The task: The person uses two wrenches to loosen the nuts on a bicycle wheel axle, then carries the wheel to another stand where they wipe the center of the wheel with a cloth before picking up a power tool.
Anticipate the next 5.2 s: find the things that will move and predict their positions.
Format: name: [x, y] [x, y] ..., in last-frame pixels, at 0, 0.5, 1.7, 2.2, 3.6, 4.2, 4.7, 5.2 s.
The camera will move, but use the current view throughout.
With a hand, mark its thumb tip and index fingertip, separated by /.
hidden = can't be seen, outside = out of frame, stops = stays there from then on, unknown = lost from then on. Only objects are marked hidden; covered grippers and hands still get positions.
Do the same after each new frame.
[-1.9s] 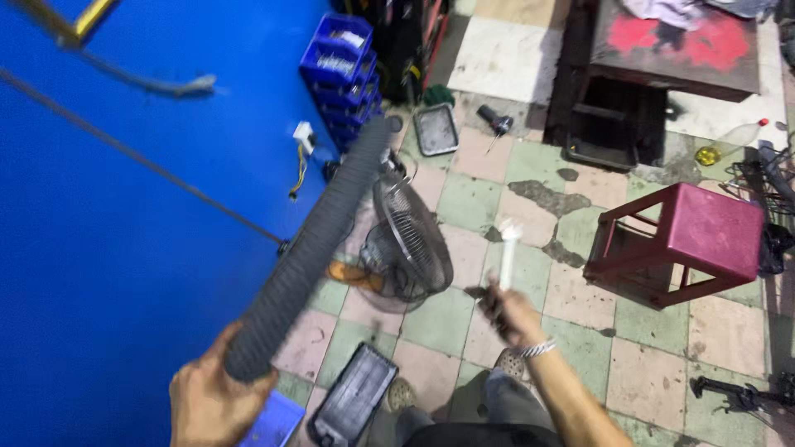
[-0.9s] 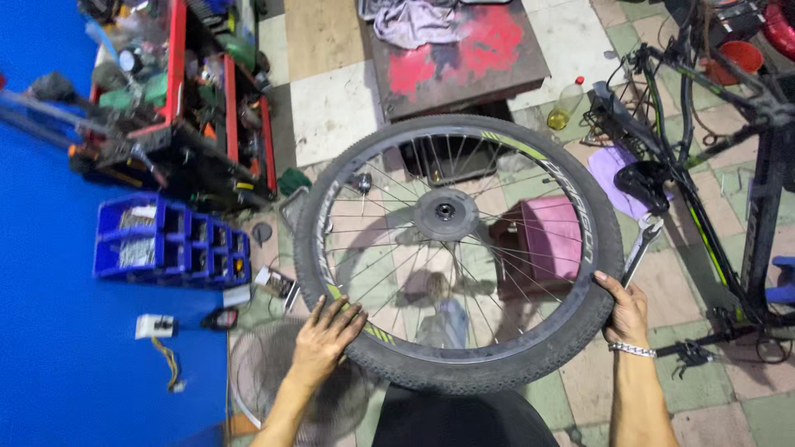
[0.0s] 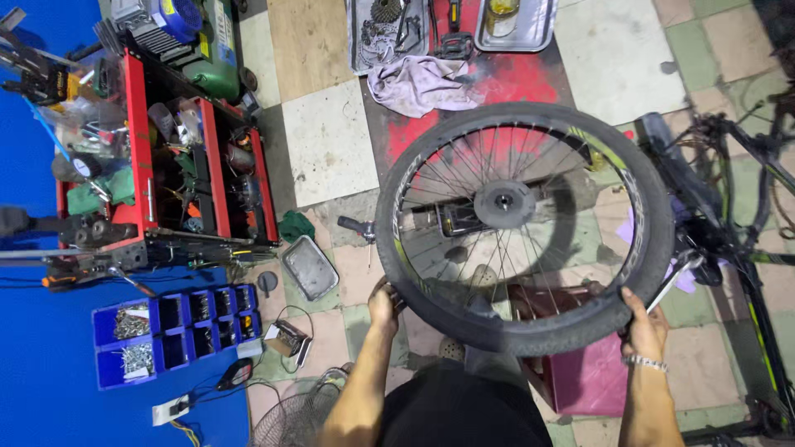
bicycle wheel: [522, 226] [508, 169] [482, 148] [478, 148] [480, 160] stops
pair of silver wrenches: [668, 283] hidden hidden hidden [492, 262] [489, 236] [375, 158] [395, 77]
stained lilac cloth: [422, 84] [422, 84] [422, 84] [422, 84] [414, 47] outside [266, 82] [275, 97]
left hand: [391, 285]/[392, 270] [406, 235]/[388, 235] [372, 174]/[373, 160] [381, 113]/[372, 97] [389, 79]/[383, 82] [359, 87]/[351, 88] [266, 158]/[271, 154] [258, 169]/[277, 180]
right hand: [626, 292]/[631, 294] [609, 231]/[600, 258] [508, 244]/[494, 260] [486, 250]/[475, 268] [490, 275]/[477, 285] [485, 255]/[481, 267] [382, 198]/[386, 200] [389, 106]/[416, 114]

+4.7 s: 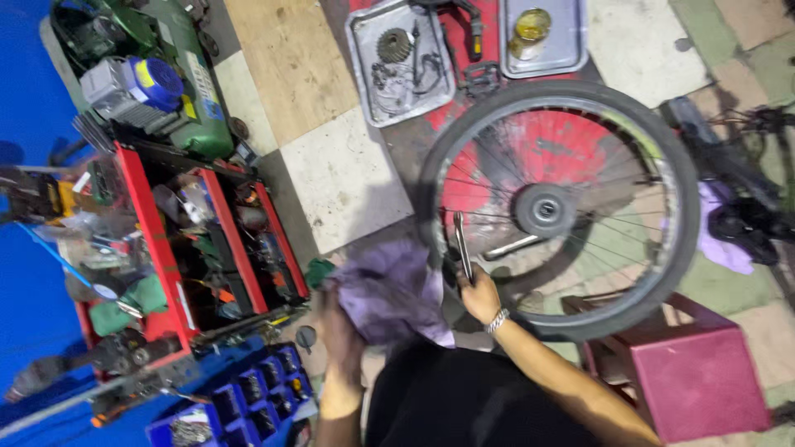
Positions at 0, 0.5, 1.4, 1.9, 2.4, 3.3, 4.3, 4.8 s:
pair of silver wrenches: [463, 248] [439, 118] [444, 142] stops
stained lilac cloth: [391, 292] [353, 274] [530, 286] [631, 344] [620, 329] [558, 270] [560, 254] [551, 274]
small dark metal axle: hidden [310, 265] [448, 220] [639, 349] [577, 287] [520, 230] hidden hidden
left hand: [333, 283]/[335, 273] [306, 269]/[328, 272] [455, 208]/[454, 221] [679, 364]/[663, 348] [610, 365]/[601, 353] [525, 238]/[516, 233] [602, 234]/[600, 228] [602, 286]/[596, 275]
right hand: [461, 272]/[463, 271] [425, 143]/[459, 147] [557, 299]/[546, 293] [701, 382]/[719, 352] [739, 396]/[701, 356] [573, 244]/[580, 239] [602, 282]/[602, 273] [586, 313]/[602, 295]

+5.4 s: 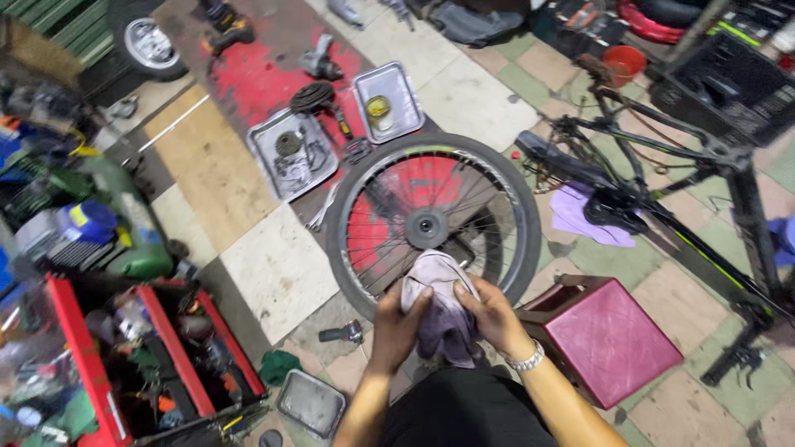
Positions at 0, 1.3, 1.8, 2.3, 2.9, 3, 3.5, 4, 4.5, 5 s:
left hand: [429, 292]/[430, 282] [412, 294]/[415, 294] [412, 294]/[417, 294] [413, 294]/[416, 293] [415, 295]/[419, 291] [414, 296]/[413, 281] [416, 298]/[421, 292] stops

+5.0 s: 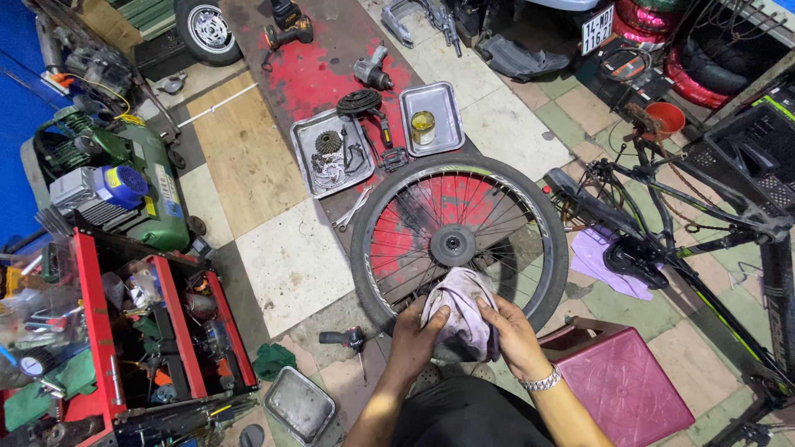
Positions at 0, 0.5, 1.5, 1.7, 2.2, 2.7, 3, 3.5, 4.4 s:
stained lilac cloth: [461, 312] [461, 311] [465, 309] [462, 312] [461, 301] [464, 300] [467, 304] [469, 307] [460, 291]
left hand: [446, 310]/[449, 305] [447, 310]/[450, 300] [449, 310]/[451, 297] [452, 309]/[452, 299] [443, 305]/[437, 292] [453, 318]/[436, 297] [458, 330]/[445, 309] [456, 320]/[448, 315] [468, 320]/[463, 296]
right hand: [481, 304]/[467, 298] [482, 302]/[467, 296] [484, 300]/[470, 292] [483, 296]/[469, 289] [487, 287]/[475, 280] [487, 284]/[474, 274] [492, 287]/[478, 278] [496, 290]/[482, 281] [463, 312]/[461, 301]

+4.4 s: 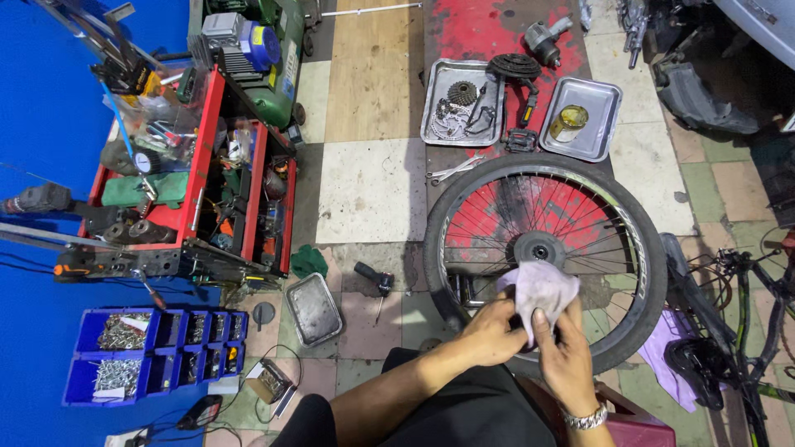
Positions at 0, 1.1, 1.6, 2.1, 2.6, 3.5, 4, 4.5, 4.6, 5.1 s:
stained lilac cloth: [540, 296] [531, 324] [539, 327] [549, 324] [556, 332] [557, 324] [522, 317] [524, 323] [524, 324] [531, 323]
small dark metal axle: hidden [511, 315] [518, 315] [521, 335] [518, 336] hidden hidden hidden hidden [493, 319]
left hand: [532, 326]/[537, 302] [531, 328]/[519, 278] [531, 332]/[521, 289] [542, 355]/[532, 329] [529, 344]/[535, 326] [515, 353]/[509, 340] [503, 322]/[513, 298] [512, 334]/[521, 322] [509, 334]/[515, 320] [513, 332]/[511, 312]
right hand: [537, 316]/[536, 305] [536, 317]/[532, 310] [546, 312]/[546, 307] [573, 313]/[568, 303] [590, 314]/[587, 304] [599, 308]/[594, 294] [556, 322]/[543, 311] [527, 327]/[538, 301] [525, 329]/[540, 300] [535, 326]/[548, 302]

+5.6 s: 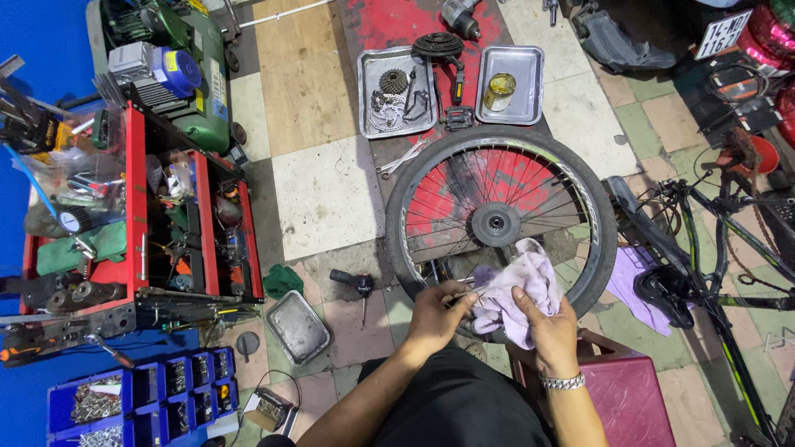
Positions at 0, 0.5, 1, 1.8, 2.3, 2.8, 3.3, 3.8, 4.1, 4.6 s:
stained lilac cloth: [517, 292] [514, 292] [514, 292] [542, 234] [457, 181] [457, 181] [457, 181] hidden hidden hidden
small dark metal axle: [462, 293] [457, 297] [455, 296] [441, 298] [431, 298] [364, 330] [272, 323] [148, 296] hidden hidden
dark gray cordless drill: outside outside outside outside outside outside outside outside [0, 292] outside
left hand: [474, 299]/[473, 299] [477, 299]/[473, 295] [469, 295]/[466, 289] [449, 302]/[446, 300] [436, 294]/[431, 290] [373, 327]/[371, 322] [278, 325]/[278, 321] [153, 284]/[150, 284] [49, 277]/[19, 326] [45, 241]/outside
right hand: [515, 294]/[527, 278] [511, 296]/[522, 277] [514, 295]/[526, 277] [535, 240]/[566, 211] [499, 239]/[512, 225] [385, 281]/[382, 277] [284, 291]/[281, 289] [245, 234]/[246, 236] [223, 197]/[229, 202] [204, 157]/[207, 162]

